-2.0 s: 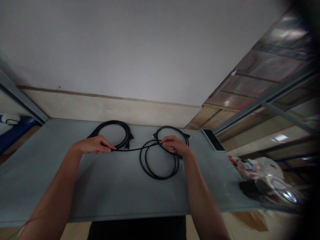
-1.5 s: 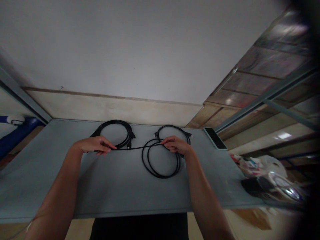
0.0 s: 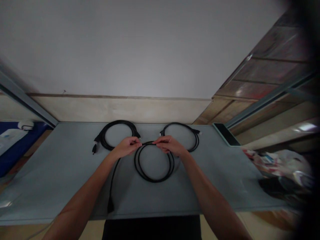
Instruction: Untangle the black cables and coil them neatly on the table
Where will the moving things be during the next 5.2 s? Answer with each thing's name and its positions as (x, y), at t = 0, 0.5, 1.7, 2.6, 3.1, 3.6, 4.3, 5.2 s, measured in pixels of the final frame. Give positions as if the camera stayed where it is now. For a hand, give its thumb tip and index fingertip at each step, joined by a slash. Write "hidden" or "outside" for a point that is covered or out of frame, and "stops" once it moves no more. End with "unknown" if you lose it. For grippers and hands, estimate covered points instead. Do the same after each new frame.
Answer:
black HDMI cable: (147, 163) (149, 155) (147, 164) (145, 157) (149, 155) (147, 167) (147, 164) (143, 163)
left hand: (143, 143)/(139, 147) (122, 133)/(120, 135) (139, 138)/(141, 138) unknown
right hand: (157, 145)/(153, 144) (168, 140)/(163, 138) (159, 138)/(155, 137) (169, 135)/(165, 132) (177, 132)/(174, 131) (160, 143)/(157, 142) (170, 138)/(163, 136) (165, 136)/(162, 134)

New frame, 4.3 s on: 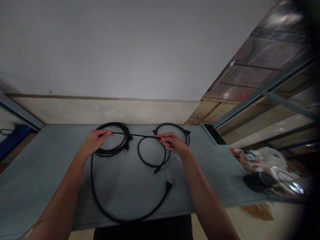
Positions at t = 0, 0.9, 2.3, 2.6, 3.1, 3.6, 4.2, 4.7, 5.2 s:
left hand: (112, 133)/(113, 134) (115, 135)/(117, 131) (119, 132)/(121, 135) (109, 128)/(111, 131) (107, 127)/(109, 130) (116, 132)/(118, 130) (118, 133)/(120, 136) unknown
right hand: (161, 139)/(155, 137) (157, 137)/(154, 135) (151, 140)/(148, 138) (158, 139)/(153, 136) (161, 134)/(157, 131) (155, 133)/(153, 133) (152, 134)/(153, 137) (163, 131)/(162, 136) (168, 129)/(168, 133)

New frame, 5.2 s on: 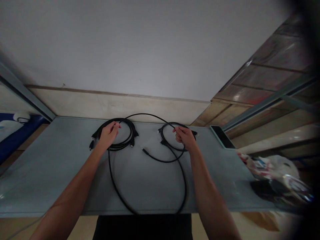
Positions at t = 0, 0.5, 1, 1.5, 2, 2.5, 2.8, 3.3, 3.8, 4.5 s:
black HDMI cable: (148, 157) (148, 169) (146, 174) (146, 177) (147, 171) (145, 166) (142, 160) (141, 158) (138, 166) (135, 170)
left hand: (118, 123)/(120, 128) (129, 135)/(130, 134) (131, 135)/(131, 138) (133, 138)/(135, 136) (126, 129)/(127, 130) (117, 124)/(119, 125) (97, 115)/(98, 116) (95, 117)/(97, 117) (115, 130)/(114, 127) (121, 130)/(119, 131)
right hand: (175, 128)/(174, 132) (166, 139)/(167, 145) (161, 145)/(161, 143) (156, 141)/(157, 141) (161, 154)/(162, 151) (158, 141)/(158, 139) (165, 134)/(163, 139) (179, 130)/(174, 128) (180, 145)/(175, 145) (167, 146)/(165, 147)

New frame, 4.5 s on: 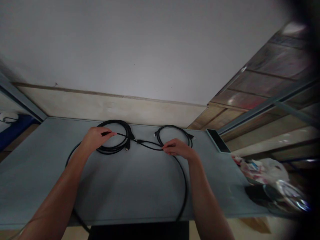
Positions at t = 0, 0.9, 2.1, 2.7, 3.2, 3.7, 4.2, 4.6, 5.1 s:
black HDMI cable: (130, 175) (126, 174) (122, 173) (130, 171) (132, 166) (131, 163) (141, 160) (149, 159) (149, 161)
left hand: (116, 133)/(114, 134) (114, 127)/(113, 127) (116, 128)/(113, 127) (116, 132)/(114, 132) (106, 126)/(106, 125) (104, 125)/(106, 122) (120, 128)/(122, 133) (129, 138)/(131, 143) (132, 138)/(132, 137)
right hand: (163, 150)/(162, 150) (160, 143)/(158, 138) (148, 140)/(146, 143) (172, 137)/(175, 141) (190, 126)/(190, 129) (169, 133)/(165, 136) (160, 137)/(159, 142) (167, 132)/(163, 140) (146, 151)/(139, 155)

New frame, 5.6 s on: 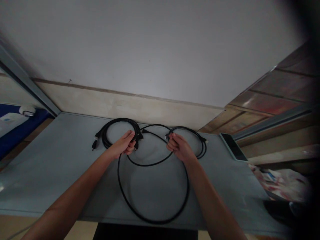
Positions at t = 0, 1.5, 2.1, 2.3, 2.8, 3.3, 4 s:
black HDMI cable: (153, 167) (151, 179) (147, 168) (146, 171) (148, 174) (147, 163) (150, 174)
left hand: (136, 132)/(133, 138) (149, 151)/(148, 157) (142, 142)/(141, 146) (142, 144)/(141, 149) (146, 146)/(147, 151) (139, 141)/(140, 145) (145, 145)/(146, 150)
right hand: (172, 134)/(171, 140) (151, 154)/(153, 159) (164, 145)/(167, 149) (158, 150)/(158, 155) (154, 145)/(156, 152) (168, 135)/(167, 141) (158, 142)/(157, 147)

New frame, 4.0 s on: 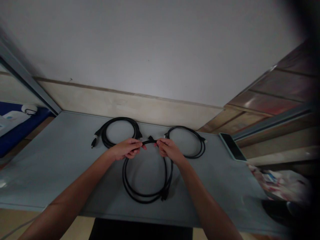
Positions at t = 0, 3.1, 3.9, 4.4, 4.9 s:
black HDMI cable: (148, 171) (162, 153) (158, 145) (153, 143) (148, 164)
left hand: (143, 143)/(145, 148) (145, 155)/(142, 150) (142, 139)/(144, 134) (137, 131)/(137, 133) (139, 136)/(138, 143)
right hand: (157, 141)/(156, 146) (175, 130)/(173, 134) (181, 128)/(177, 132) (173, 130)/(170, 135) (160, 136)/(154, 137)

